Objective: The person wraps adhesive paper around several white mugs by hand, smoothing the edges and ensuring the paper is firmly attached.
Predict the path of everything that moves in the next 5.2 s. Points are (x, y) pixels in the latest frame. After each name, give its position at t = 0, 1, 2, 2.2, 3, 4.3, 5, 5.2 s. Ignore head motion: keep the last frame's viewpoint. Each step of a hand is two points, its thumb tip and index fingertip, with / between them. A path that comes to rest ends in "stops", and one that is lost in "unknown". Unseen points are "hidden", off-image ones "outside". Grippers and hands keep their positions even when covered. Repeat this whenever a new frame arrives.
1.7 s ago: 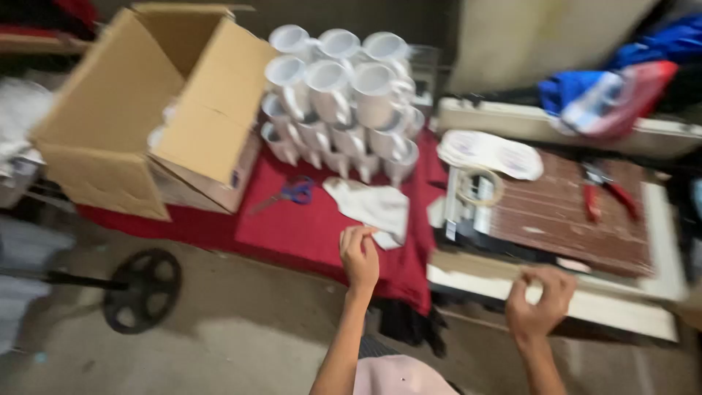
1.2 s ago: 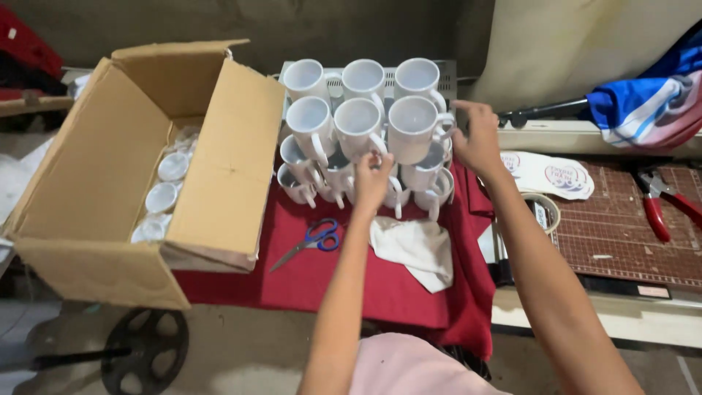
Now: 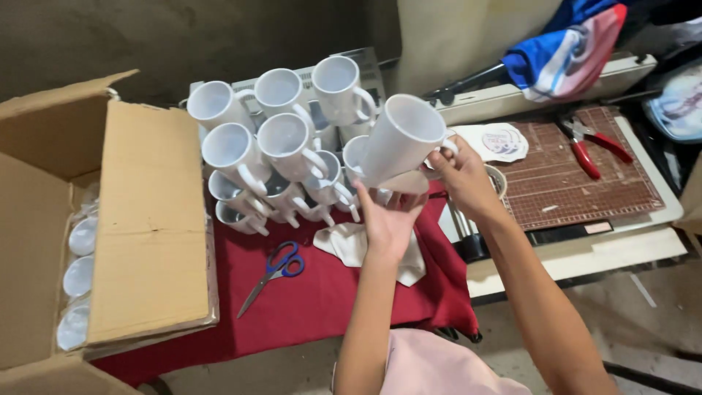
white mug with paper wrap: (399, 140) (405, 227) (399, 298) (394, 307) (389, 303) (375, 281) (373, 288) (373, 291)
left hand: (357, 184)/(381, 174) (372, 238)/(331, 206) (432, 339)/(379, 302) (441, 342)/(375, 318) (405, 335)/(367, 291) (394, 317)/(363, 281) (373, 304)/(362, 274) (372, 308)/(363, 278)
right hand: (433, 150)/(435, 146) (485, 211)/(433, 193) (454, 301)/(427, 261) (452, 277)/(432, 274) (401, 298)/(386, 278) (396, 281)/(388, 259) (384, 275)/(383, 261) (387, 285)/(384, 270)

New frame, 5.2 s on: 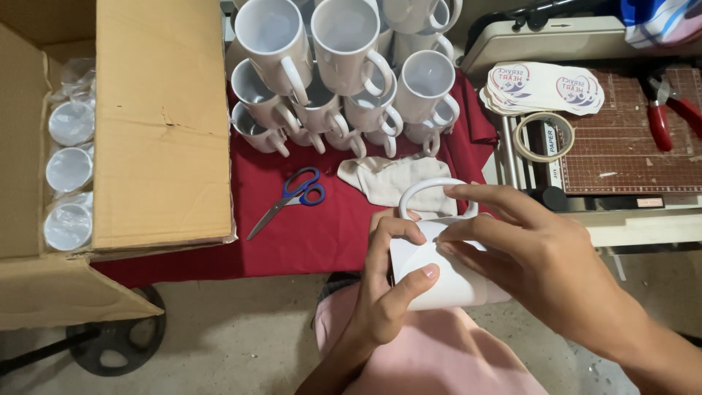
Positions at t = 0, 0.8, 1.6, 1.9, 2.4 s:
white mug with paper wrap: (448, 259) (445, 264) (452, 267) (455, 264) (465, 202)
left hand: (430, 273)/(418, 237) (432, 288)/(420, 249) (442, 298)/(425, 259) (443, 290)/(427, 252) (415, 201)/(419, 183)
right hand: (457, 253)/(457, 235) (465, 288)/(461, 258) (464, 313)/(458, 250) (469, 312)/(461, 250) (506, 228)/(497, 132)

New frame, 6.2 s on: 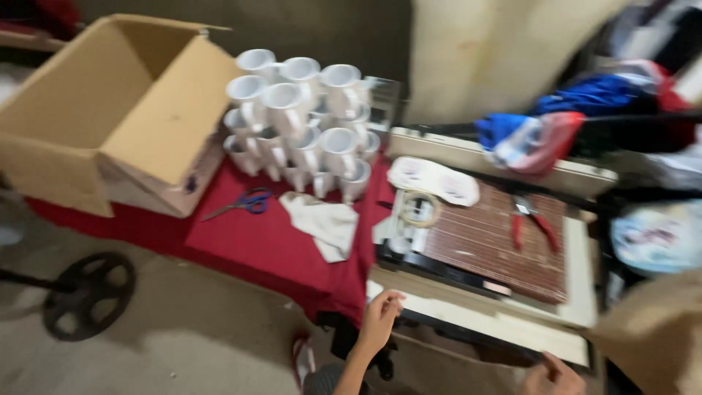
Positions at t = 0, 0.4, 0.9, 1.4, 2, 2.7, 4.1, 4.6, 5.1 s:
white mug with paper wrap: (285, 109) (285, 109) (285, 104) (293, 112) (335, 165) (560, 355) outside outside hidden
left hand: (396, 302)/(403, 300) (293, 204)/(298, 200) (278, 156)/(279, 147) (254, 121)/(260, 110) (289, 145)/(313, 141) (533, 311)/(566, 342) unknown

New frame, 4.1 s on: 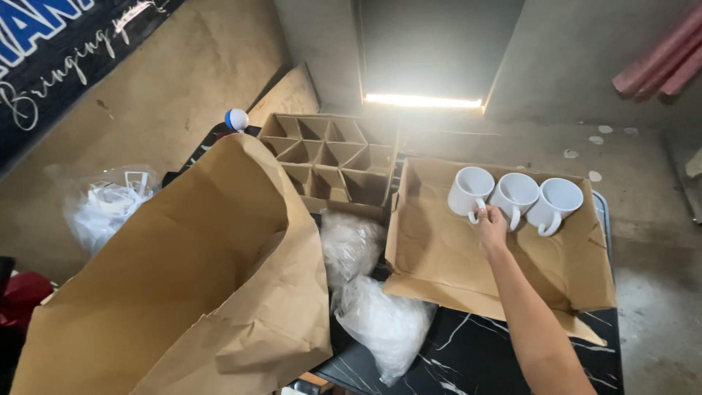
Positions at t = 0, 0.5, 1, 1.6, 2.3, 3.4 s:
right hand: (482, 208)/(478, 209) (480, 211)/(480, 210) (322, 389)/(333, 371) outside outside outside

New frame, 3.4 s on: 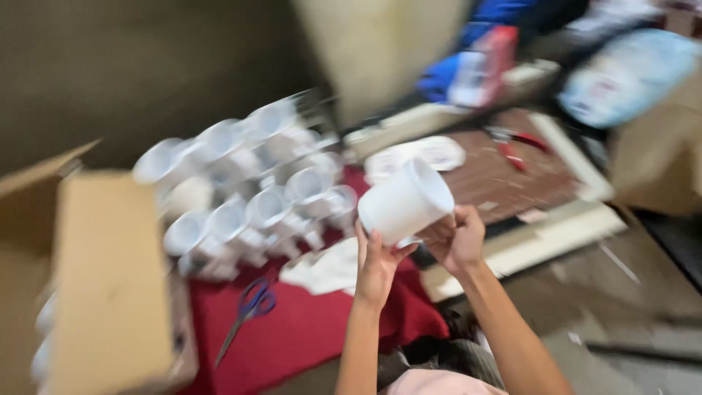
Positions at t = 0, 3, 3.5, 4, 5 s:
white mug with paper wrap: (405, 202) outside hidden hidden hidden
white mug with paper wrap: (275, 127) (275, 127) (275, 127) (275, 127) (281, 109)
right hand: (454, 211)/(458, 231) outside outside (563, 161)/(570, 150) (298, 107)/(298, 120)

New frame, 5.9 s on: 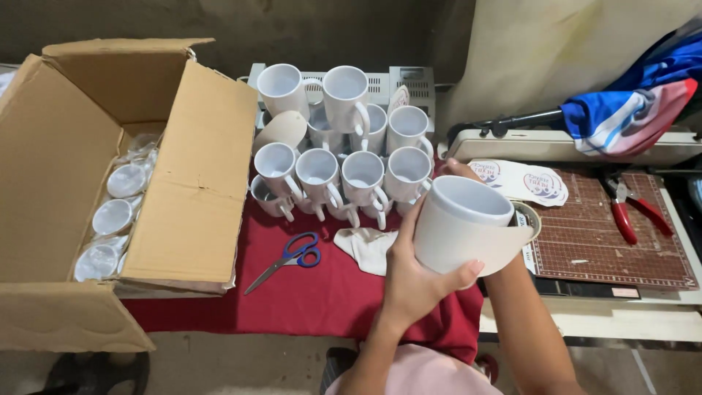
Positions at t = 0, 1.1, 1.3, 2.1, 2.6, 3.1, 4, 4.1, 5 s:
white mug with paper wrap: (463, 227) (400, 252) (401, 258) (394, 267) (395, 264) (393, 261) (386, 258) (385, 258) (383, 267)
left hand: (479, 265)/(434, 194) (368, 278)/(403, 246) (377, 282)/(401, 247) (402, 298)/(396, 247) (419, 292)/(362, 216) (417, 285)/(358, 217) (412, 283)/(353, 218) (411, 287)/(352, 218) (401, 297)/(347, 222)
right hand: (464, 168)/(446, 176) (440, 253)/(446, 239) (443, 252)/(449, 243) (445, 251)/(444, 245) (439, 256)/(441, 251) (434, 264)/(440, 258) (421, 275)/(424, 262) (418, 278)/(422, 264) (423, 297)/(434, 278)

